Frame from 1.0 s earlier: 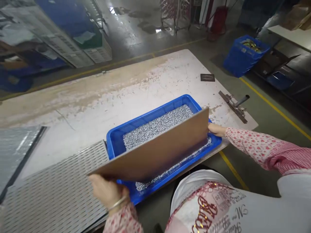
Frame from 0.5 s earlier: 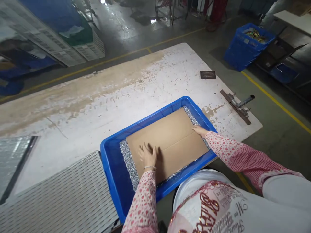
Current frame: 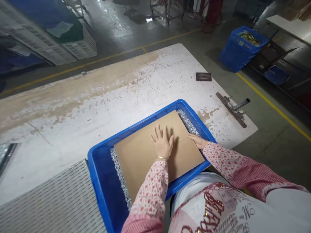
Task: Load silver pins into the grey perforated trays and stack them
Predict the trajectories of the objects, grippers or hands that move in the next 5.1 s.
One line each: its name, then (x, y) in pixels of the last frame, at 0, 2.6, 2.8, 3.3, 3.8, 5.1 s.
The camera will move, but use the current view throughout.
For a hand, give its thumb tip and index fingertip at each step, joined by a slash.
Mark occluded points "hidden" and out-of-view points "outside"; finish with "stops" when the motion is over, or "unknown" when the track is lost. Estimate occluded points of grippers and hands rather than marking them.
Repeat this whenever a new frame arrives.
brown cardboard sheet: (158, 154) (163, 162) (154, 161) (155, 155) hidden hidden
left hand: (171, 138)/(165, 130) (118, 196)/(121, 192) (111, 195)/(117, 191) (107, 194)/(114, 190) unknown

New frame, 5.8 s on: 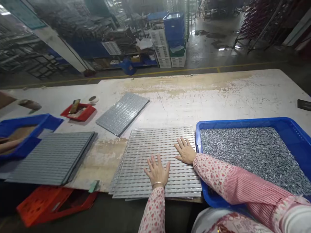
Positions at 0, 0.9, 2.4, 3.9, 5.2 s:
grey perforated tray with silver pins: (159, 162) (164, 170) (155, 152) (154, 156) (157, 154)
right hand: (176, 156)/(175, 144) (173, 129)/(174, 131) (188, 130)/(191, 131) (188, 127)/(188, 128) (189, 194)/(192, 177)

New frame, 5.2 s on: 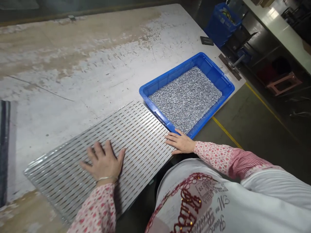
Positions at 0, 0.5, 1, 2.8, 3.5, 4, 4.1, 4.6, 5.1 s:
grey perforated tray with silver pins: (107, 162) (123, 153) stops
right hand: (170, 155)/(164, 142) (214, 159)/(213, 159) (230, 135)/(228, 136) (241, 125)/(239, 127) (237, 91)/(233, 93) (210, 97)/(208, 99) (209, 102)/(206, 105) (202, 139)/(193, 139) (153, 145)/(142, 139)

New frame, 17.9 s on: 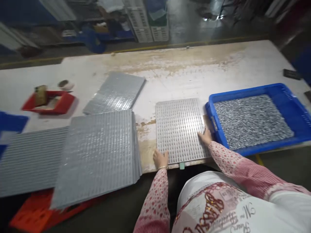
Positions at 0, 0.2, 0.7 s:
grey perforated tray with silver pins: (181, 131) (181, 131) (193, 132)
left hand: (166, 151)/(158, 148) (167, 150)/(158, 148) (190, 177)/(182, 177)
right hand: (199, 133)/(203, 125) (201, 135)/(204, 129) (208, 161)/(202, 157)

